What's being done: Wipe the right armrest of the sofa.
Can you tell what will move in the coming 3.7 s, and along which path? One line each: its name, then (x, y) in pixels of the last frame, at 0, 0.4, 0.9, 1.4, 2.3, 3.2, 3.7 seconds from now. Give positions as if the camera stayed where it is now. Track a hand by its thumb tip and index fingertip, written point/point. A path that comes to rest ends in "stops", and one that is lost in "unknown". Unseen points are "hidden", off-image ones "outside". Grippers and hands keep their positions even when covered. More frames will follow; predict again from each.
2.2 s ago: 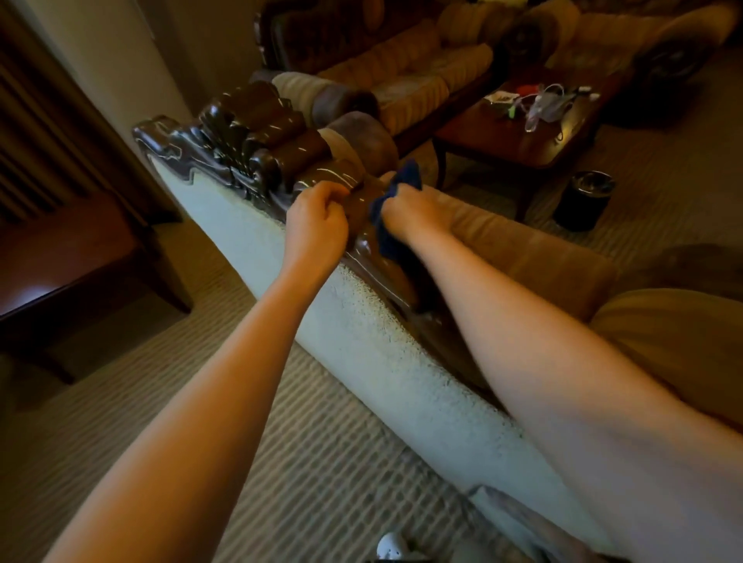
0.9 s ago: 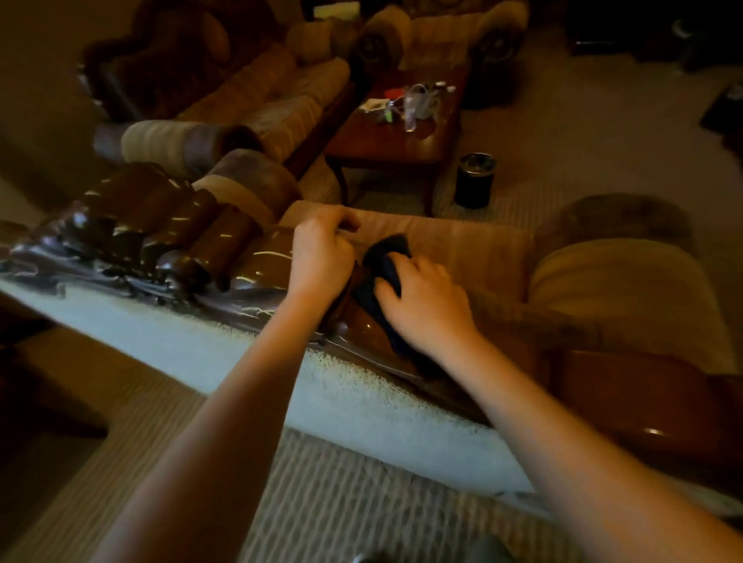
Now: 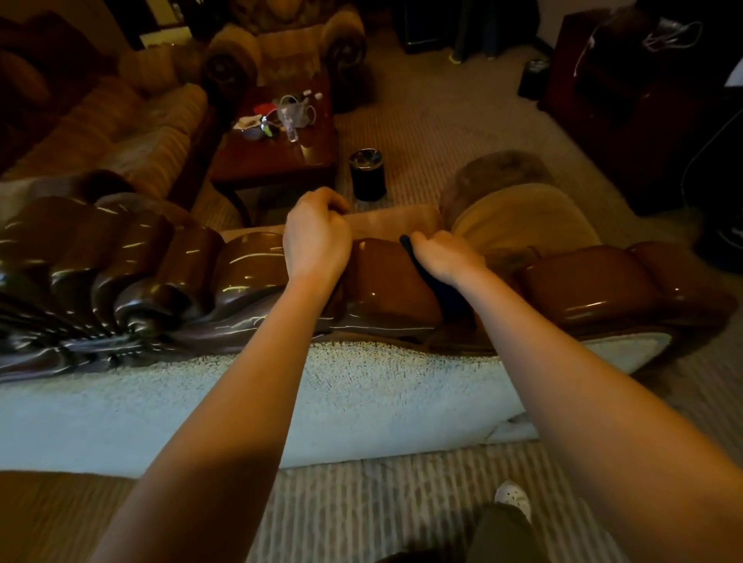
dark blue cleaning cloth: (432, 279) (366, 268) (410, 249) (438, 323) (427, 322) (383, 348) (396, 343)
left hand: (322, 214)/(342, 201) (320, 213)/(342, 202) (355, 222)/(377, 215) (383, 244)/(394, 261) (383, 247)/(399, 255) (378, 253)/(396, 260) (380, 260)/(403, 257)
right hand: (412, 230)/(423, 263) (321, 219)/(335, 244) (412, 255)/(410, 251) (419, 328)/(453, 313) (405, 315)/(451, 304) (375, 334)/(409, 332) (378, 331)/(414, 327)

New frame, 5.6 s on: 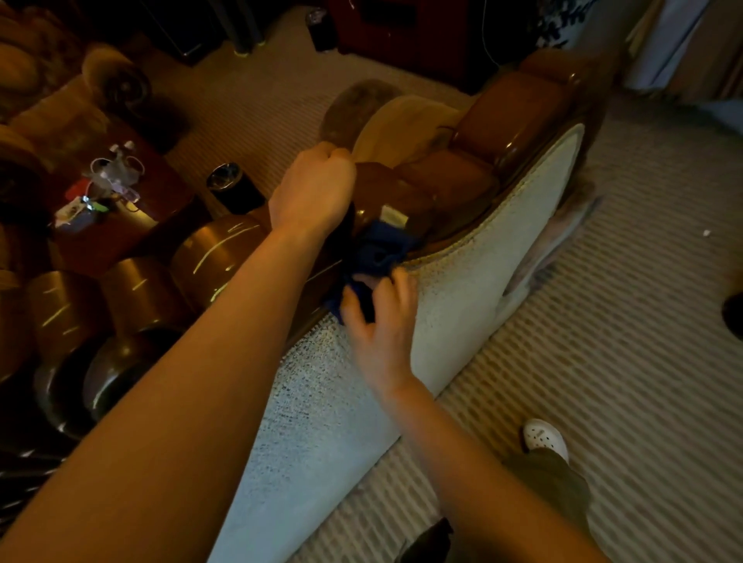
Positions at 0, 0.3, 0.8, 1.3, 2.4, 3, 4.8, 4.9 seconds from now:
dark blue cleaning cloth: (371, 262) (428, 198) (425, 193) (350, 185) (265, 262) (248, 297) (247, 176) (226, 134)
left hand: (329, 161)/(341, 167) (335, 150)/(348, 159) (325, 144)/(345, 153) (258, 141)/(273, 138) (55, 242)/(68, 191) (33, 247)/(25, 201) unknown
right hand: (355, 279)/(363, 271) (444, 165)/(430, 172) (413, 146)/(404, 150) (337, 160)/(312, 164) (177, 218)/(163, 198) (175, 240)/(172, 236) (194, 65)/(176, 95) (171, 5)/(160, 55)

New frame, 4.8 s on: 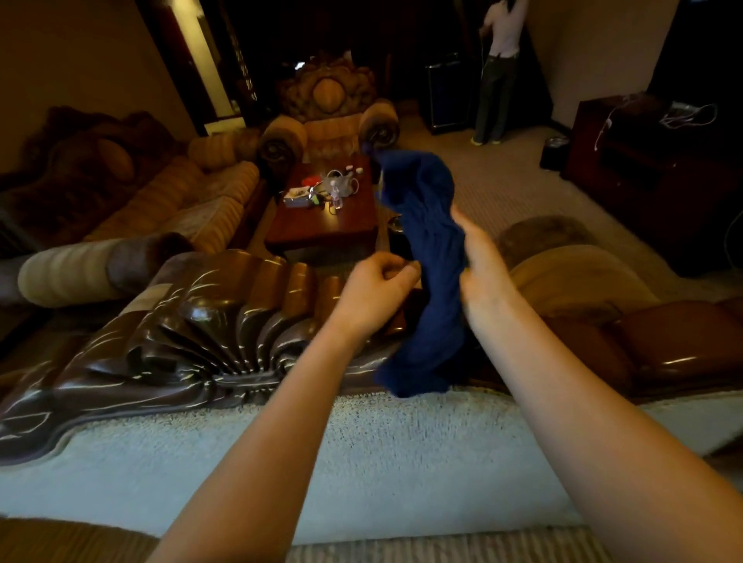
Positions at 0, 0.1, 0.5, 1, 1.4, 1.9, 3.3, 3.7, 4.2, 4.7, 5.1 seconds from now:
dark blue cleaning cloth: (432, 273) (437, 245) (439, 318) (403, 293) (338, 329) (399, 317) (381, 319) (430, 296) (349, 317) (424, 306) (378, 314)
right hand: (446, 206)/(425, 210) (456, 178)/(431, 189) (395, 210)/(397, 209) (359, 262)/(359, 266) (299, 303)/(289, 310) (358, 276)/(329, 272) (345, 284)/(317, 283) (398, 284)/(378, 273) (330, 304)/(314, 312) (396, 280)/(370, 277) (361, 283)/(338, 284)

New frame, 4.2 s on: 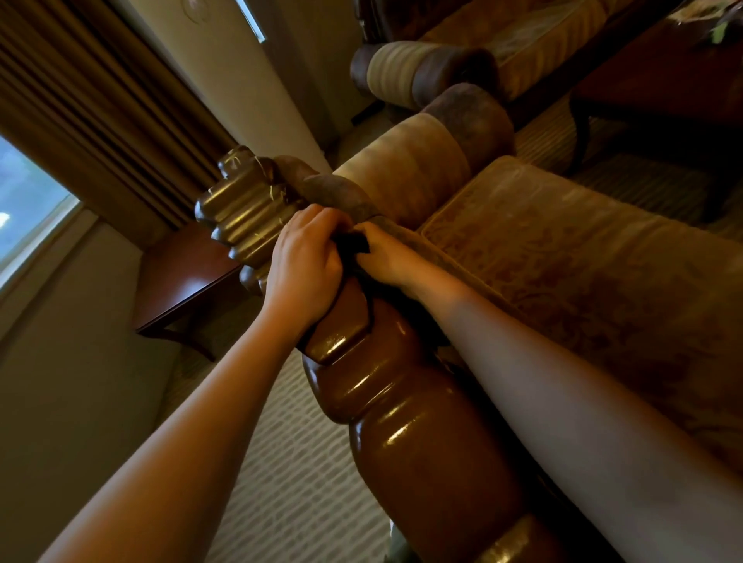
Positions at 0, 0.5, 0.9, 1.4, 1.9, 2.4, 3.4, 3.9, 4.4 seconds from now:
dark blue cleaning cloth: (377, 279) (416, 341) (379, 303) (383, 303) (375, 279) (372, 283) (371, 314) (322, 363) (303, 357)
left hand: (331, 232)/(349, 223) (334, 233)/(348, 223) (331, 232)/(348, 227) (330, 231)/(346, 221) (333, 229)/(345, 216) (332, 231)/(345, 219) (328, 234)/(339, 229) (318, 224)/(341, 220) (318, 229)/(339, 235)
right hand: (352, 257)/(348, 252) (394, 288)/(388, 260) (371, 260)/(374, 240) (378, 254)/(379, 239) (353, 248)/(347, 240) (348, 253)/(342, 231) (352, 254)/(378, 242) (319, 264)/(339, 239) (322, 279)/(338, 251)

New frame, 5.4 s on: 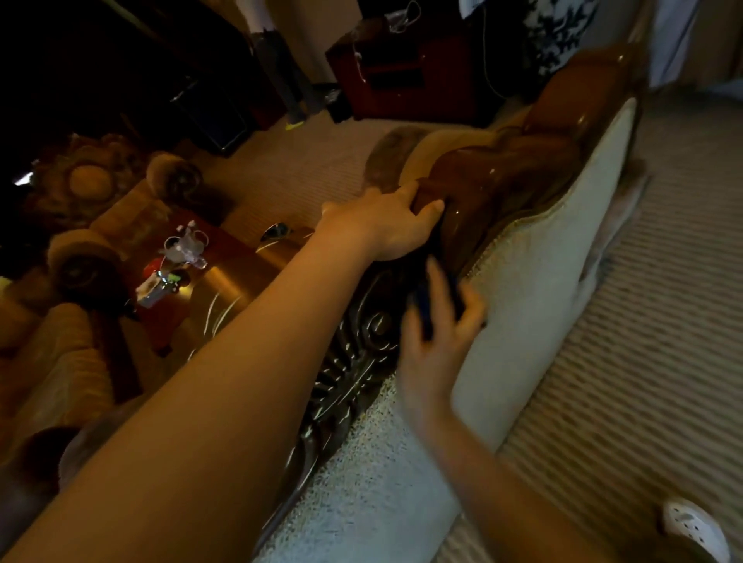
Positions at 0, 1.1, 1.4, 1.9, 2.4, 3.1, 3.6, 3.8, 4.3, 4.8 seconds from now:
dark blue cleaning cloth: (427, 304) (450, 293) (458, 317) (464, 332) (432, 320) (380, 331) (365, 401) (378, 314) (356, 373) (361, 385)
left hand: (439, 199)/(412, 178) (438, 195)/(411, 177) (439, 195)/(409, 175) (440, 196)/(410, 175) (427, 183)/(394, 163) (209, 209)/(242, 232) (206, 215)/(248, 258) (201, 212)/(246, 259) (200, 211)/(249, 251) (206, 213)/(248, 239)
right hand: (412, 296)/(431, 258) (466, 251)/(490, 217) (487, 238)/(503, 215) (476, 261)/(490, 233) (422, 303)/(429, 256) (331, 258)/(318, 213) (349, 359)/(327, 312) (356, 221)/(357, 176) (357, 276)/(366, 242) (364, 293)/(376, 271)

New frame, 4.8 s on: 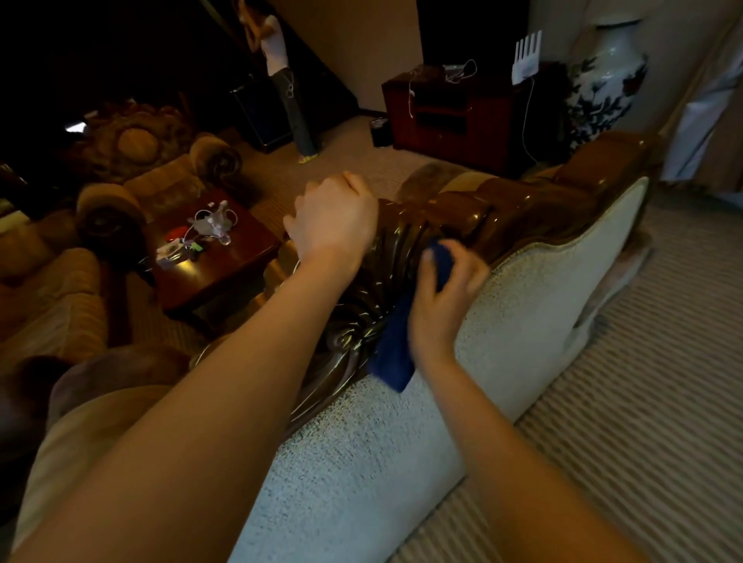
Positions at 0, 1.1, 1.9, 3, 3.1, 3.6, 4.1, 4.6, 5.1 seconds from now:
dark blue cleaning cloth: (406, 323) (395, 278) (358, 333) (369, 359) (357, 363) (365, 377) (369, 376) (354, 385) (413, 363)
left hand: (344, 168)/(354, 197) (334, 168)/(350, 194) (283, 224)/(301, 219) (275, 228)/(293, 227) (271, 228)/(293, 229) (270, 235)/(292, 233) (266, 239)/(290, 235) (278, 236)/(299, 233) (282, 231)/(298, 230)
right hand: (428, 253)/(437, 243) (392, 219)/(399, 203) (344, 314)/(332, 297) (378, 310)/(385, 291) (352, 317)/(359, 294) (354, 331)/(351, 307) (388, 327)/(387, 303) (356, 361)/(369, 325) (375, 347)/(393, 319)

